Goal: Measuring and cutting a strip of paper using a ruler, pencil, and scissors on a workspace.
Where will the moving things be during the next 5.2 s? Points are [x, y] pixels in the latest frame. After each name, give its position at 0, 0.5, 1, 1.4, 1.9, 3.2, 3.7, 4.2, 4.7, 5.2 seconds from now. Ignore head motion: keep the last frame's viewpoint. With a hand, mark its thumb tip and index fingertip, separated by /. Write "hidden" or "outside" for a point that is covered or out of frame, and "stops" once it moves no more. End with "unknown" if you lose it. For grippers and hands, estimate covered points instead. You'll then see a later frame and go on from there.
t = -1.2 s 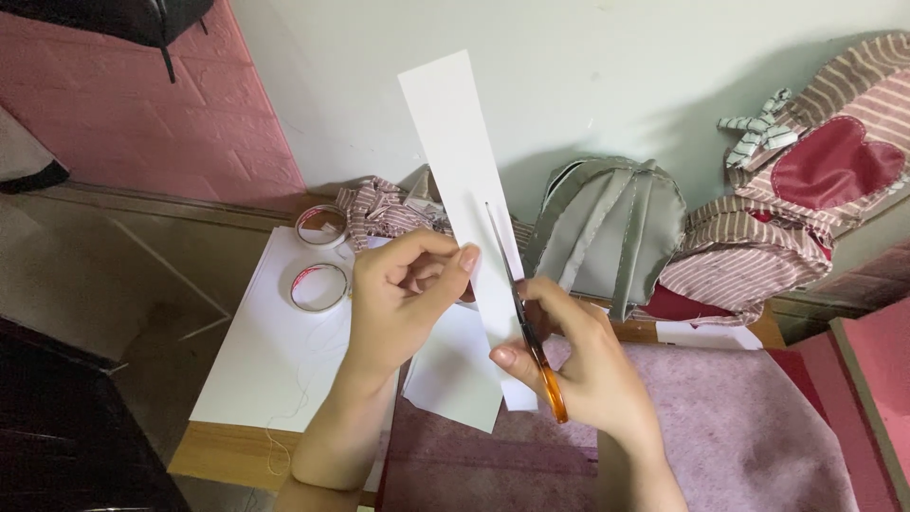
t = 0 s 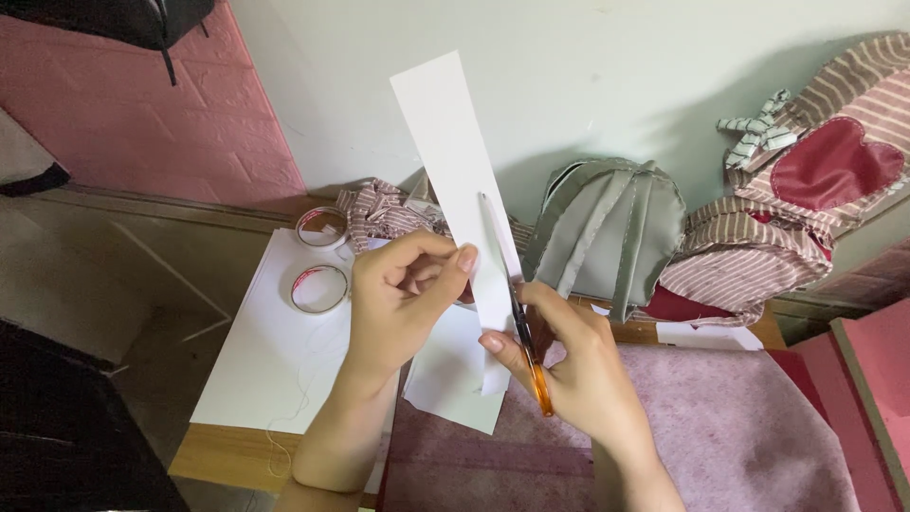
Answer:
white paper strip: [468, 225] [467, 225] [453, 249] [473, 260] [477, 264] [474, 262] [472, 262] [479, 270] [509, 289] [513, 290]
left hand: [470, 256]/[459, 277] [469, 256]/[454, 278] [434, 235]/[416, 278] [458, 247]/[436, 292] [464, 254]/[431, 301] [460, 249]/[427, 296] [459, 248]/[418, 298] [468, 259]/[445, 304] [498, 280]/[486, 309] [500, 278]/[489, 307]
right hand: [485, 341]/[511, 310] [484, 341]/[511, 308] [488, 359]/[512, 339] [500, 363]/[510, 326] [493, 363]/[512, 329] [482, 350]/[509, 329] [479, 348]/[505, 321] [480, 354]/[503, 317] [498, 343]/[519, 318] [498, 338]/[524, 324]

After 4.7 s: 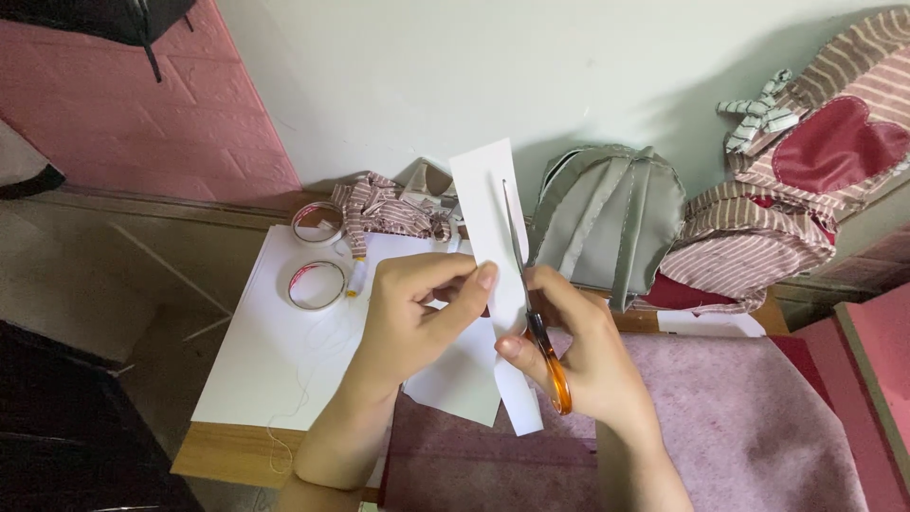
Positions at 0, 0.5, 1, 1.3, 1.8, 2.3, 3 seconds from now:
white paper strip: [503, 282] [507, 282] [506, 283] [506, 283] [506, 283] [520, 294] [524, 297]
orange-handled scissors: [530, 304] [531, 303] [528, 299] [527, 297] [527, 296] [540, 289] [543, 291]
left hand: [491, 273]/[480, 302] [493, 270]/[484, 299] [491, 271]/[480, 298] [491, 269]/[480, 299] [491, 269]/[478, 298] [512, 279]/[499, 309] [513, 286]/[493, 309]
right hand: [494, 337]/[515, 310] [494, 331]/[521, 316] [491, 326]/[513, 312] [490, 324]/[512, 309] [486, 325]/[514, 312] [510, 311]/[523, 294] [504, 310]/[530, 310]

